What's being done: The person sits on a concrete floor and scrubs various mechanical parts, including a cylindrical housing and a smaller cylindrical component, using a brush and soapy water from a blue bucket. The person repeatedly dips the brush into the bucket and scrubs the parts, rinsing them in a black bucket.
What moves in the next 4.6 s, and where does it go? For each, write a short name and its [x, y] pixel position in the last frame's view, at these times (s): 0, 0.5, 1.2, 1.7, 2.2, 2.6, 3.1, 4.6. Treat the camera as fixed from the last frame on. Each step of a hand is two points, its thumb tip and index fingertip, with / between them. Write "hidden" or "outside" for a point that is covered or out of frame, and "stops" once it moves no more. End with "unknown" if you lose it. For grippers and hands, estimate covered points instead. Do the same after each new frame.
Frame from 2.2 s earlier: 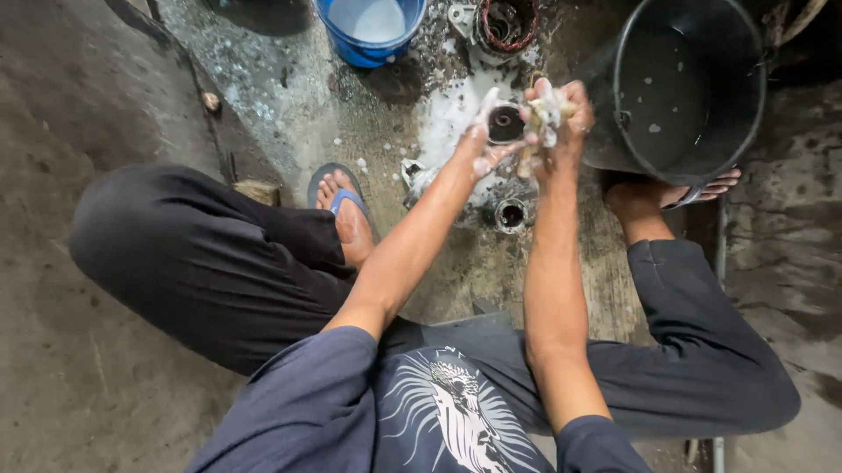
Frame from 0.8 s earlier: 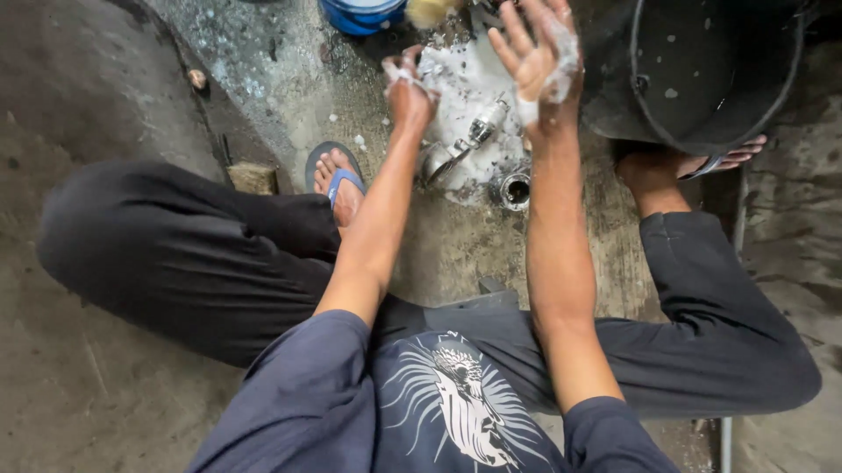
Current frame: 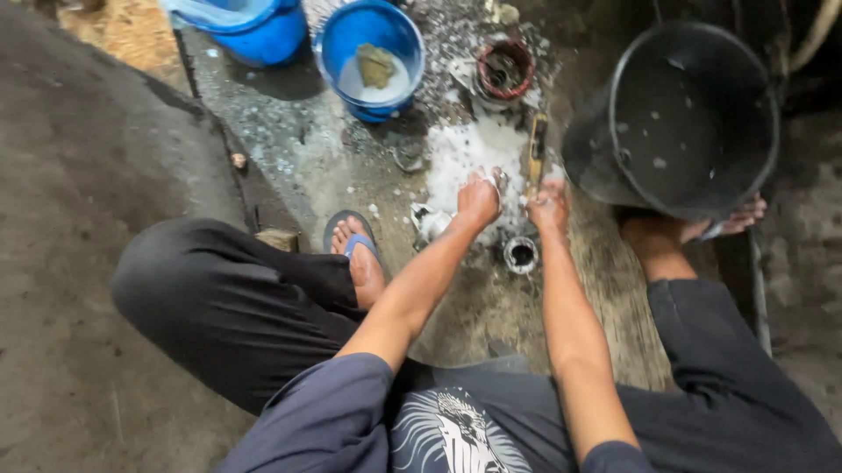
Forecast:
wooden-handled brush: [535, 151] [491, 149] [749, 88] [678, 140] outside [387, 43] [390, 77] [582, 191]
small blue bucket: [372, 60] [372, 60] [372, 60] [413, 39] [397, 58] [382, 54] [393, 60] [386, 55]
left hand: [501, 194]/[489, 179] [376, 96]/[339, 104] [403, 115]/[386, 120] [376, 90]/[366, 108] [395, 116]/[372, 115] [406, 119]/[383, 120] [416, 130]/[390, 127] [497, 177]/[494, 174]
right hand: [532, 194]/[540, 186] [507, 168]/[511, 159] [676, 129]/[720, 106] [651, 152]/[659, 141] [703, 50]/[710, 24] [468, 69]/[457, 67] [422, 108]/[426, 110] [565, 191]/[547, 208]

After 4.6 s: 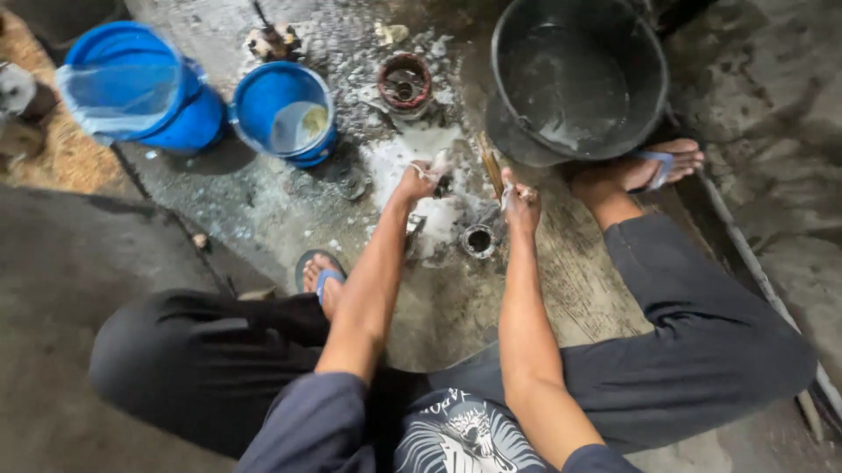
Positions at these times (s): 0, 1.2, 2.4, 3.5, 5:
wooden-handled brush: [492, 168] [457, 178] [478, 183] [465, 180] [457, 174]
small cylindrical metal solenoid: [438, 173] [436, 191] [440, 163] [425, 158] [439, 186]
left hand: [441, 180]/[440, 178] [434, 183]/[437, 167] [430, 135]/[438, 147] [418, 132]/[425, 141] [429, 138]/[437, 151]
right hand: [504, 172]/[496, 194] [475, 174]/[484, 189] [486, 173]/[487, 190] [474, 168]/[476, 188] [477, 155]/[483, 176]

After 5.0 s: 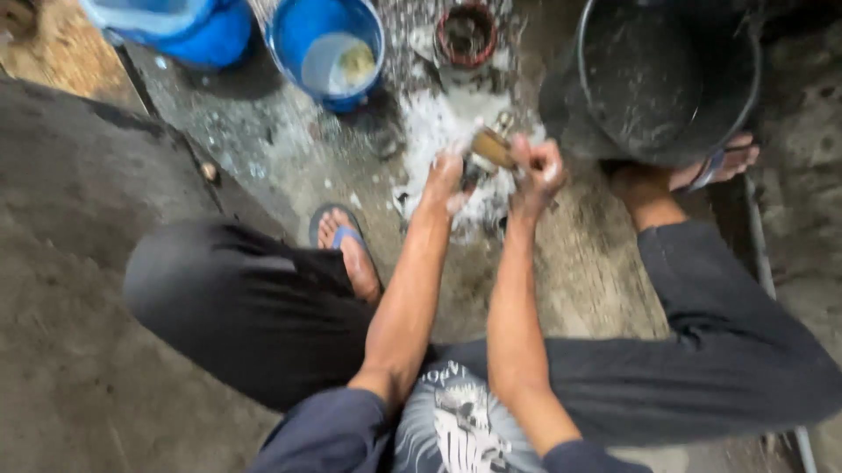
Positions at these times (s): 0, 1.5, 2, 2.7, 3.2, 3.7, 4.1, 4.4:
wooden-handled brush: [496, 150] [485, 145] [473, 149] [518, 143] [516, 147] [494, 133] [515, 135] [514, 141]
small cylindrical metal solenoid: [476, 160] [463, 149] [478, 128] [479, 132] [474, 145] [470, 138] stops
left hand: [478, 107]/[481, 121] [480, 105]/[479, 114] [477, 106]/[481, 111] [473, 106]/[479, 109] [476, 109]/[483, 121] [468, 113]/[478, 127] [471, 103]/[479, 106] [464, 102]/[469, 104]
right hand: [523, 133]/[524, 156] [509, 137]/[513, 158] [504, 139]/[514, 155] [531, 133]/[532, 154] stops

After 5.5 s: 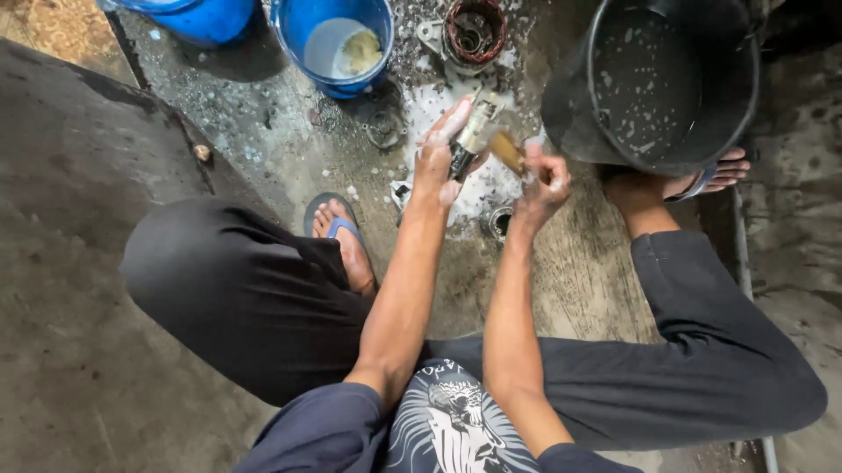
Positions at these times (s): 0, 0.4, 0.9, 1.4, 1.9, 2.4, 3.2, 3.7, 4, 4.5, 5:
wooden-handled brush: [508, 152] [478, 149] [482, 159] [508, 145] [509, 148] [506, 157] [476, 138] [380, 46] [335, 53] [381, 99] [402, 96]
small blue bucket: [334, 41] [334, 41] [334, 41] [334, 41] [334, 41] [334, 41] [334, 41] [334, 41] [334, 41] [377, 62] [381, 61]
small cylindrical metal solenoid: [472, 134] [476, 127] [471, 141] [470, 138] [471, 138] [476, 140] [481, 117] [364, 134] [337, 138] [358, 135] [360, 133]
left hand: [463, 123]/[472, 100] [467, 107]/[481, 100] [454, 105]/[476, 109] [457, 109]/[472, 108] [461, 117]/[470, 100] [472, 116]/[469, 106] [451, 136]/[466, 108] [342, 129]/[355, 121] [309, 117]/[324, 129] [378, 118]/[349, 137] [381, 124]/[348, 131]
right hand: [528, 148]/[525, 168] [514, 146]/[513, 167] [513, 143]/[508, 160] [526, 138]/[521, 153] [527, 141]/[522, 161] [527, 148]/[518, 174] [513, 134]/[513, 160] [398, 64]/[421, 44] [363, 67]/[352, 50] [394, 112]/[394, 102] [405, 99]/[410, 100]

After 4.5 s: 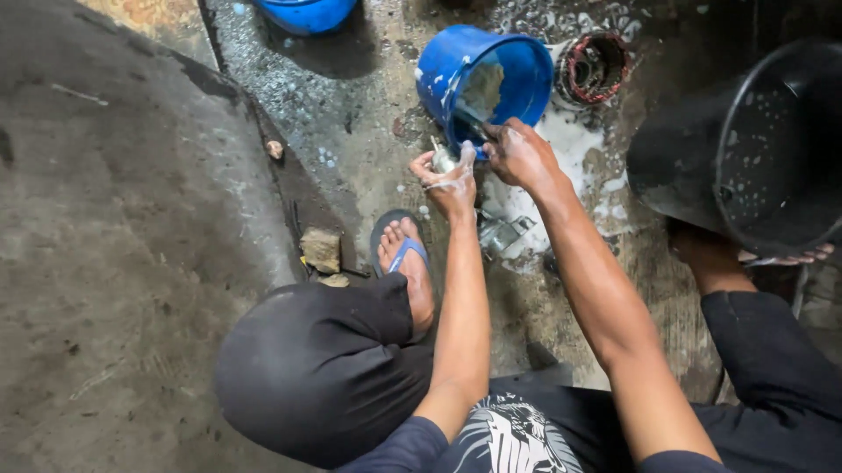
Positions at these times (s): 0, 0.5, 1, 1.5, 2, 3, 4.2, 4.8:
wooden-handled brush: [476, 126] [496, 124] [511, 125] [502, 131] [495, 129] [498, 134] [566, 202] [586, 216]
small blue bucket: [484, 89] [488, 89] [500, 94] [500, 94] [498, 93] [500, 97] [501, 73] [501, 73]
small cylindrical metal solenoid: [443, 159] [446, 158] [451, 158] [452, 157] [451, 156] [451, 157] [526, 184] [555, 200]
left hand: [470, 146]/[433, 158] [471, 152]/[434, 153] [473, 154]/[439, 153] [476, 154]/[441, 152] [476, 157]/[442, 153] [475, 157]/[441, 153] [525, 160]/[527, 159] [584, 200]/[561, 166]
right hand: [489, 143]/[488, 130] [500, 130]/[501, 128] [507, 136]/[507, 133] [499, 142]/[500, 138] [493, 141]/[496, 143] [495, 150]/[499, 148] [591, 204]/[568, 219] [614, 221]/[597, 216]

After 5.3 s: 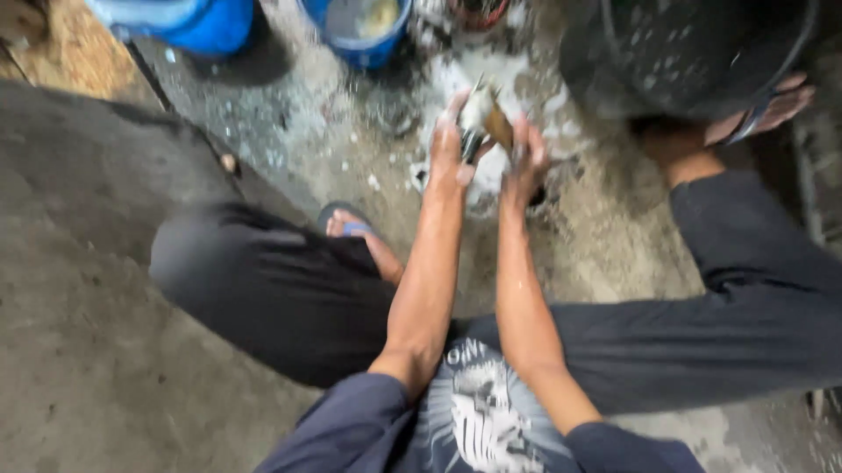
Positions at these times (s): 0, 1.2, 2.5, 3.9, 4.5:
wooden-handled brush: [500, 129] [523, 118] [515, 118] [506, 118] [503, 116]
small cylindrical metal solenoid: [474, 121] [479, 114] [475, 92] [462, 102] [468, 109]
left hand: [466, 98]/[475, 98] [468, 95]/[477, 89] [470, 75]/[473, 72] [452, 79]/[465, 65] [457, 82]/[471, 66]
right hand: [524, 119]/[513, 145] [546, 120]/[536, 138] [542, 109]/[521, 115] [526, 122]/[513, 132] [522, 109]/[511, 124]

